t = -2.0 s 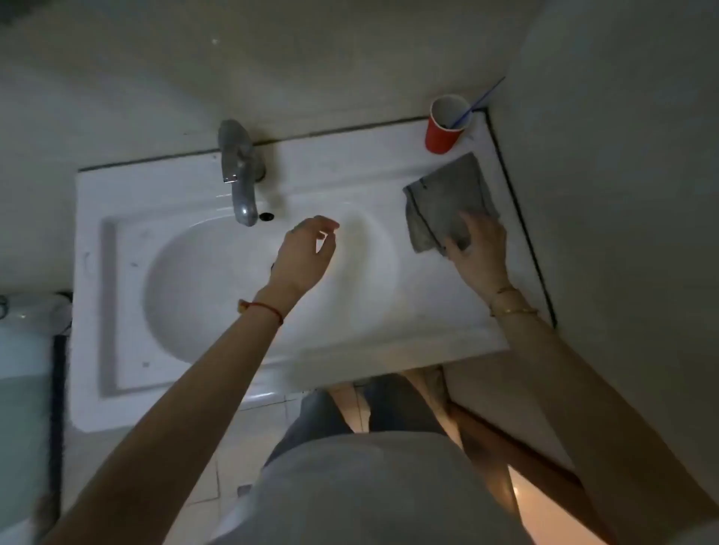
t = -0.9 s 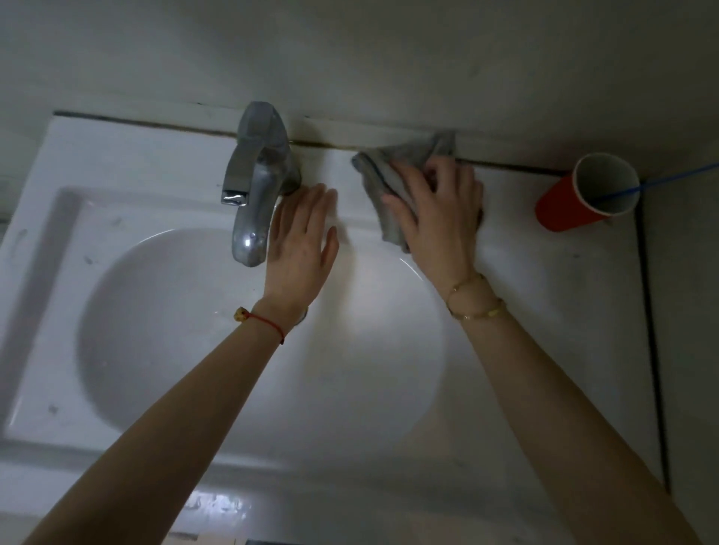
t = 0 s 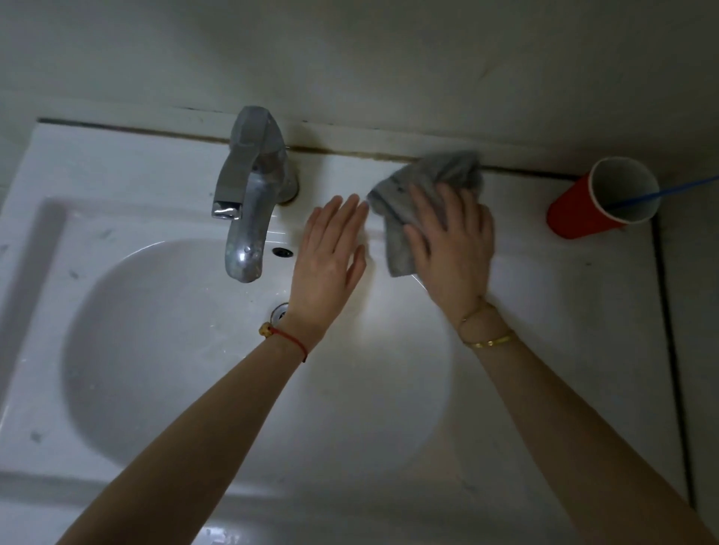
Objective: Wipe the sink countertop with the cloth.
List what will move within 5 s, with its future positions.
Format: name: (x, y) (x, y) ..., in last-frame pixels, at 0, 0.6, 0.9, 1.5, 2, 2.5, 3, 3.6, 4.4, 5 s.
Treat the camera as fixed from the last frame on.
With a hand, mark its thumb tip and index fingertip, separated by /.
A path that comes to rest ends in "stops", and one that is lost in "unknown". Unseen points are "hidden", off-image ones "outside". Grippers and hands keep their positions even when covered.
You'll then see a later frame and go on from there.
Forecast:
gray cleaning cloth: (425, 207) (463, 210) (470, 213) (410, 209) (414, 210) (471, 211) (432, 209) (518, 327) (539, 371) (539, 349)
left hand: (357, 240)/(356, 204) (354, 241)/(354, 203) (354, 242)/(354, 203) (352, 243)/(342, 203) (345, 246)/(331, 207) (344, 246)/(333, 207) (346, 249)/(333, 209) (452, 317)/(463, 274) stops
right hand: (410, 221)/(422, 186) (452, 222)/(467, 189) (462, 222)/(474, 191) (402, 225)/(406, 187) (409, 227)/(414, 187) (459, 219)/(481, 188) (412, 223)/(430, 185) (503, 339)/(521, 306) (526, 382)/(548, 349) (527, 359)/(545, 325)

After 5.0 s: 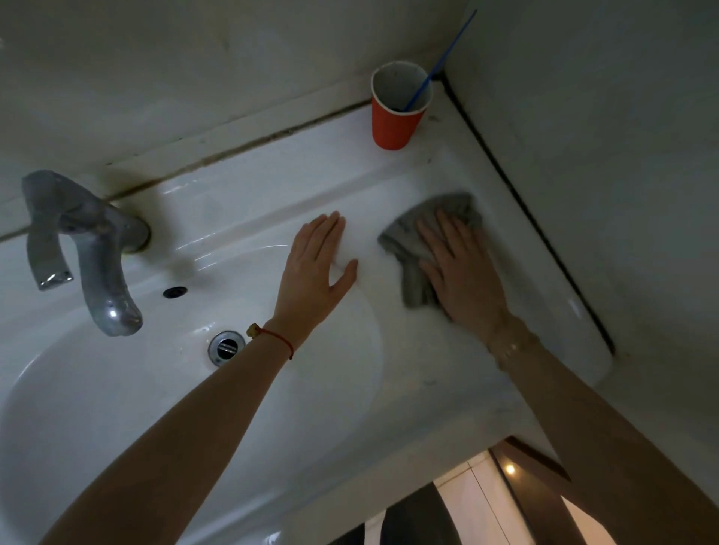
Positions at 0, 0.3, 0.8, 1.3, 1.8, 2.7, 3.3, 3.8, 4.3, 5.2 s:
gray cleaning cloth: (429, 245) (407, 321) (412, 332) (461, 294) (502, 319) (508, 251) (467, 204) (547, 304) (573, 366) (545, 391)
left hand: (352, 258)/(336, 218) (353, 259)/(336, 219) (353, 259)/(338, 221) (353, 259)/(338, 222) (353, 260)/(339, 222) (351, 261)/(335, 222) (353, 261)/(338, 221) (394, 286)/(397, 243) (435, 349)/(451, 313) (434, 349)/(450, 312)
right hand: (423, 257)/(425, 224) (408, 337)/(407, 296) (417, 347)/(412, 304) (456, 311)/(454, 269) (519, 342)/(512, 296) (471, 261)/(479, 228) (435, 226)/(440, 198) (532, 328)/(537, 287) (558, 365)/(609, 360) (545, 384)/(608, 396)

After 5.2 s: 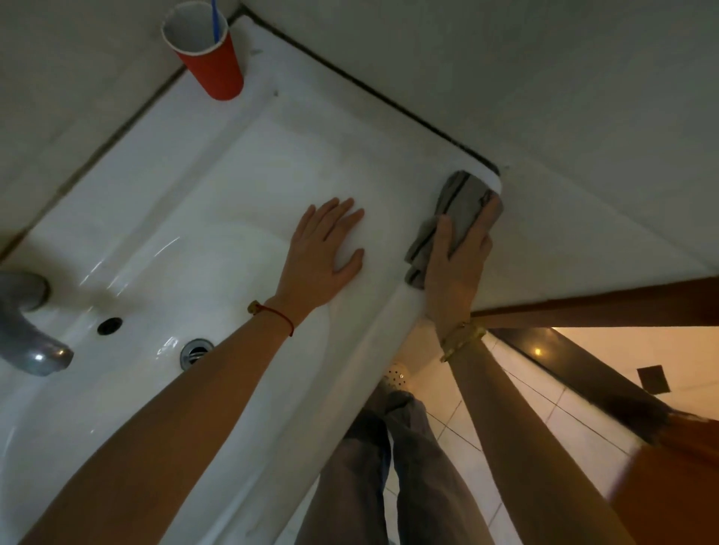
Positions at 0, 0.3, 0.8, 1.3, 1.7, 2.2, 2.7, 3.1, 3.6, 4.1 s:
gray cleaning cloth: (453, 225) (452, 233) (451, 223) (415, 279) (351, 380) (366, 359) (406, 298) (452, 230) (409, 288) (345, 376)
left hand: (358, 246)/(356, 209) (358, 246)/(357, 209) (358, 245)/(355, 208) (358, 248)/(354, 213) (358, 251)/(355, 212) (359, 248)/(357, 212) (361, 248)/(357, 211) (362, 250)/(358, 212) (321, 355)/(326, 321) (266, 459)/(277, 414)
right hand: (446, 218)/(500, 201) (452, 223)/(499, 218) (441, 219)/(499, 204) (400, 271)/(465, 249) (332, 369)/(401, 340) (346, 349)/(414, 323) (392, 291)/(459, 269) (439, 224)/(496, 204) (388, 284)/(457, 263) (319, 374)/(393, 341)

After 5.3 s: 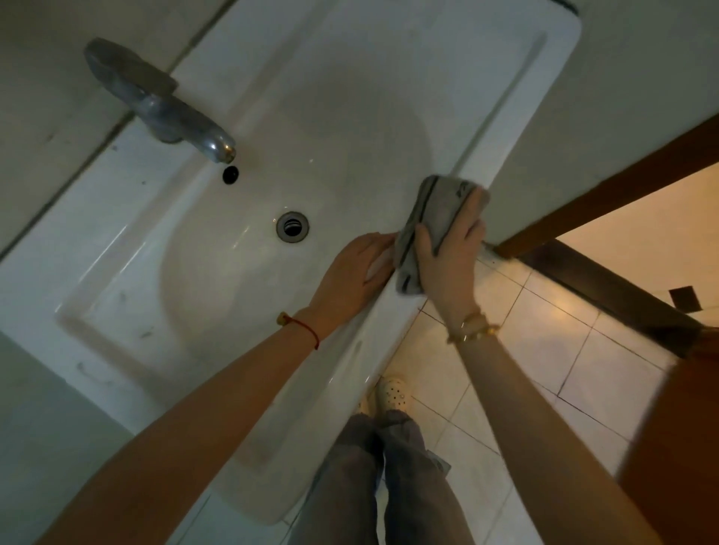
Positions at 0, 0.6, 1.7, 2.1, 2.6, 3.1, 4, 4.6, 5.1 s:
gray cleaning cloth: (437, 229) (398, 289) (311, 415) (359, 339) (382, 301) (354, 348) (312, 382) (24, 267) (62, 235)
left hand: (388, 265)/(393, 239) (279, 377)/(285, 346) (228, 416)/(240, 386) (228, 416)/(240, 383) (227, 411)/(236, 376) (189, 428)/(140, 409) (181, 432)/(125, 434) (137, 377)/(75, 404) (140, 378)/(70, 399)
right hand: (417, 224)/(478, 190) (374, 289)/(434, 249) (295, 404)/(356, 371) (341, 329)/(406, 302) (360, 297)/(408, 262) (319, 371)/(316, 347) (288, 411)/(262, 395) (0, 292)/outside (45, 284)/(16, 270)

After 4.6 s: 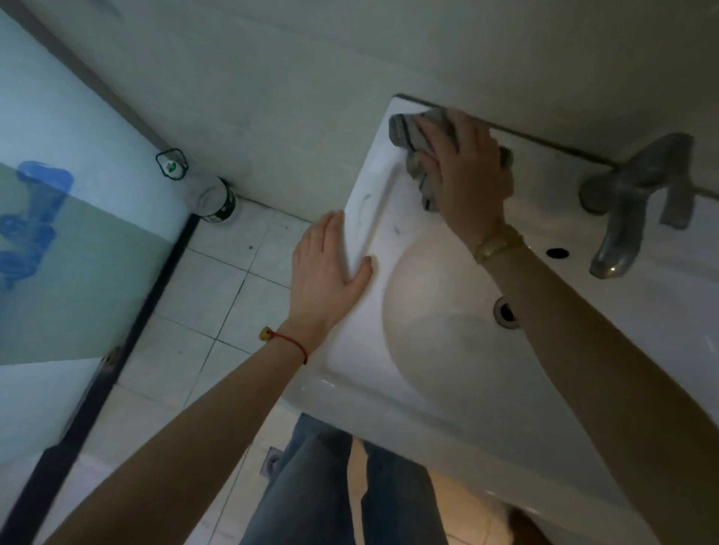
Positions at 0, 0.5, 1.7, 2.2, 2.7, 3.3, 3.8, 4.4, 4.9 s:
gray cleaning cloth: (445, 155) (464, 156) (489, 176) (516, 179) (507, 175) (531, 183) (542, 194) (449, 157) (392, 193)
left hand: (367, 255)/(337, 214) (364, 254)/(340, 210) (365, 254)/(340, 209) (363, 256)/(339, 210) (365, 255)/(341, 209) (364, 256)/(340, 210) (363, 256)/(339, 210) (365, 259)/(335, 216) (354, 285)/(321, 247)
right hand: (424, 149)/(428, 122) (421, 157)/(425, 132) (454, 194)/(466, 151) (477, 187)/(492, 149) (470, 187)/(477, 147) (500, 180)/(517, 151) (506, 196)/(527, 164) (414, 151)/(412, 120) (374, 196)/(373, 161)

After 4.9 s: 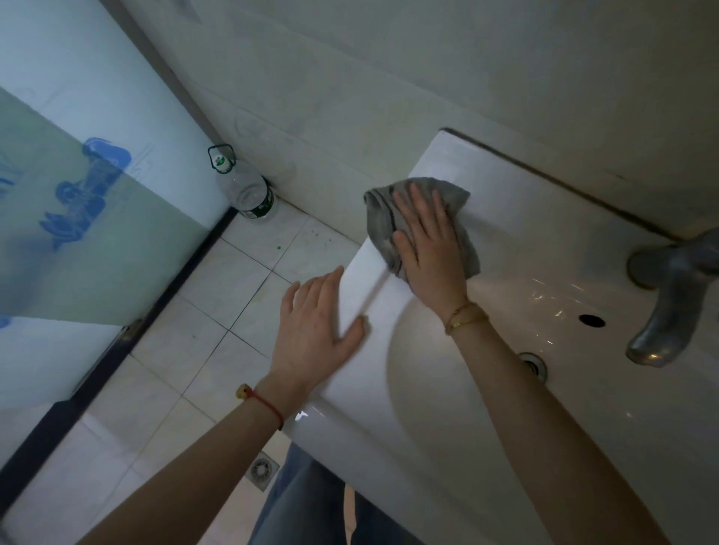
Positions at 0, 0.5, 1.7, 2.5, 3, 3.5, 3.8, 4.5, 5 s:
gray cleaning cloth: (420, 227) (426, 243) (478, 193) (556, 247) (556, 243) (510, 216) (470, 205) (376, 355) (352, 482)
left hand: (364, 314)/(339, 269) (365, 313)/(342, 268) (392, 269)/(380, 219) (390, 272)/(378, 222) (391, 272)/(380, 221) (391, 272)/(380, 222) (391, 273)/(380, 223) (324, 353)/(336, 306) (321, 394)/(340, 350)
right hand: (401, 227)/(407, 192) (408, 243)/(423, 206) (445, 192)/(452, 163) (524, 253)/(545, 214) (525, 249)/(544, 212) (484, 223)/(481, 184) (440, 203)/(441, 174) (360, 366)/(358, 337) (316, 473)/(349, 441)

